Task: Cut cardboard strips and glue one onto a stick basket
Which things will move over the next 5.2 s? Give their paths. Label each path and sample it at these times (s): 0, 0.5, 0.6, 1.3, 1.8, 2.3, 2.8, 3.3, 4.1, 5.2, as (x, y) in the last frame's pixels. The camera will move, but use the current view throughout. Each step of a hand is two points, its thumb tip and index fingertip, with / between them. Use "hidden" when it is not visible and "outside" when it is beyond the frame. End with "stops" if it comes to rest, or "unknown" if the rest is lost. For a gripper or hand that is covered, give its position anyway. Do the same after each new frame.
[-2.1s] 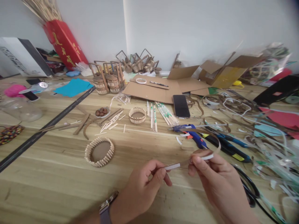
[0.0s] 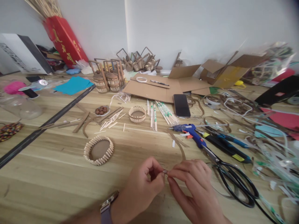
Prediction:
brown cardboard strip: (183, 153) (182, 152) (182, 153) (181, 154) (181, 154) (180, 153) (181, 153) (180, 153) (180, 153) (162, 160)
white tape backing piece: hidden hidden hidden hidden hidden hidden hidden (170, 173) hidden (169, 163)
left hand: (163, 176)/(159, 177) (164, 177)/(162, 181) (164, 177)/(163, 182) (161, 176)/(163, 184) (162, 179)/(162, 186) (161, 180)/(163, 186) (162, 179)/(163, 186) (160, 174)/(161, 179) (161, 178)/(163, 183) (150, 158)/(148, 162)
right hand: (174, 174)/(169, 177) (174, 174)/(169, 176) (174, 173)/(169, 176) (173, 171)/(167, 175) (173, 174)/(168, 177) (174, 174)/(168, 178) (174, 172)/(170, 178) (180, 171)/(176, 173) (178, 170)/(176, 179) (174, 161)/(171, 162)

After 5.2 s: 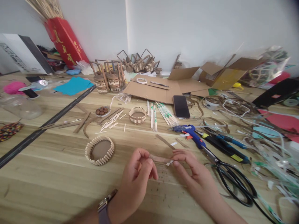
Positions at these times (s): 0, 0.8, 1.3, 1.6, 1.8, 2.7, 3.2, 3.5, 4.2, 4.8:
brown cardboard strip: (162, 160) (161, 166) (161, 166) (161, 165) (161, 165) (162, 169) (162, 170) (162, 170) (162, 171) (160, 171)
left hand: (151, 158)/(149, 162) (165, 177)/(165, 177) (163, 174)/(163, 177) (161, 169)/(159, 175) (161, 170)/(160, 177) (163, 177)/(163, 184) (163, 179)/(167, 184) (163, 179)/(168, 183) (163, 179)/(168, 182) (162, 179)/(165, 184)
right hand: (174, 161)/(171, 162) (169, 173)/(170, 180) (172, 171)/(171, 178) (174, 173)/(171, 176) (174, 172)/(171, 174) (171, 173)/(168, 177) (172, 173)/(169, 178) (172, 172)/(169, 178) (173, 171)/(172, 178) (181, 157)/(180, 164)

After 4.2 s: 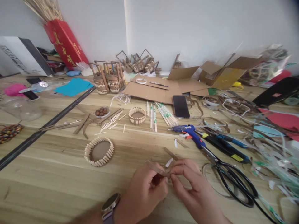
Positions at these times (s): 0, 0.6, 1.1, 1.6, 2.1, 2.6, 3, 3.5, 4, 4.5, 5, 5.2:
brown cardboard strip: (162, 171) (159, 171) (158, 171) (158, 163) (158, 165) (158, 166) (159, 167) (160, 169) stops
left hand: (162, 179)/(167, 183) (161, 179)/(164, 184) (159, 178)/(162, 185) (150, 159)/(151, 168) (163, 172)/(162, 177) (161, 174)/(163, 177) (163, 174)/(163, 179) (162, 174)/(165, 181) (162, 175)/(165, 182) (162, 175)/(166, 181) (162, 175)/(165, 181) (163, 176)/(166, 183)
right hand: (172, 172)/(172, 179) (180, 157)/(180, 165) (185, 149)/(188, 137) (170, 166)/(166, 149) (172, 171)/(167, 156) (171, 173)/(169, 175) (173, 172)/(168, 173) (172, 173)/(168, 174) (172, 172)/(168, 175) (173, 173)/(168, 175) (173, 172)/(168, 174) (172, 172)/(169, 176)

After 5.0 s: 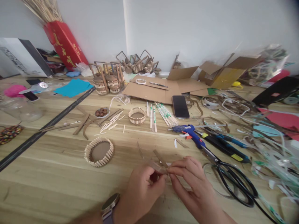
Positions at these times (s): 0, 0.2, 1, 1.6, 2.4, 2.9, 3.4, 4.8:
brown cardboard strip: (160, 169) (160, 171) (155, 164) (156, 162) (157, 166) (157, 168) (158, 168) (159, 172)
left hand: (161, 175)/(164, 181) (163, 176)/(166, 183) (157, 169)/(159, 170) (155, 165)/(160, 162) (159, 174)/(165, 177) (157, 175)/(161, 176) (156, 172)/(160, 175) (161, 177)/(168, 181)
right hand: (173, 172)/(167, 174) (172, 172)/(168, 176) (179, 152)/(181, 140) (167, 171)/(163, 177) (166, 173)/(164, 180) (169, 173)/(167, 175) (171, 173)/(172, 179) (173, 173)/(169, 179)

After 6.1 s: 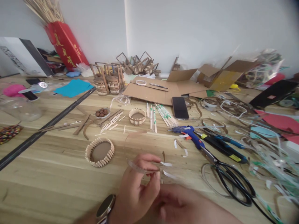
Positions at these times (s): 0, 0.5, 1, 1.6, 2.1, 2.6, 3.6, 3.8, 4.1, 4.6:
brown cardboard strip: (147, 172) (170, 185) (172, 195) (190, 181) (198, 179) (196, 185) (208, 188) (202, 191) (223, 208) (236, 215)
stick basket with cardboard base: (100, 152) (100, 152) (100, 152) (100, 152) (129, 165) (161, 192) (167, 187) (167, 190) (168, 189) (173, 191)
left hand: (152, 170)/(158, 173) (175, 187)/(174, 195) (183, 218)/(171, 219) (138, 160)/(138, 152) (131, 158)/(125, 166) (177, 180)/(161, 181) (167, 160)/(161, 172) (172, 174)/(165, 180) (166, 177)/(160, 181) (163, 166)/(158, 176)
right hand: (159, 204)/(148, 199) (176, 167)/(172, 161) outside/(177, 218) (200, 176)/(193, 180) (189, 175)/(190, 182) (191, 186)/(190, 187) (204, 193)/(201, 193) (197, 193)/(197, 196) (211, 203)/(210, 206) (224, 209)/(220, 210)

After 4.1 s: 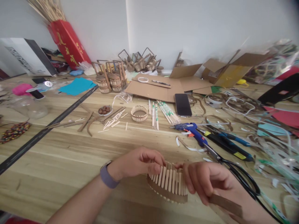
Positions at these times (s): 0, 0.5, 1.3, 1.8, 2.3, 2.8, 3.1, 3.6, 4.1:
brown cardboard strip: (223, 203) (236, 210) (218, 195) (208, 183) (198, 178) (188, 170) (183, 175) (172, 179) (175, 179)
stick basket with cardboard base: (168, 183) (173, 185) (169, 183) (158, 176) (167, 178) (163, 181) (164, 185) (165, 192) (165, 194)
left hand: (166, 172)/(161, 176) (163, 161)/(159, 172) (170, 169)/(161, 175) (154, 144)/(148, 159) (161, 150)/(158, 163) (173, 167)/(154, 174) (173, 167)/(152, 175) (173, 168)/(152, 179) (179, 186)/(164, 187)
right hand: (211, 197)/(210, 201) (224, 204)/(220, 205) (209, 190)/(204, 192) (202, 186)/(197, 184) (193, 182)/(193, 183) (181, 167)/(184, 173) (175, 173)/(186, 182) (171, 176)/(185, 184) (173, 177)/(185, 185)

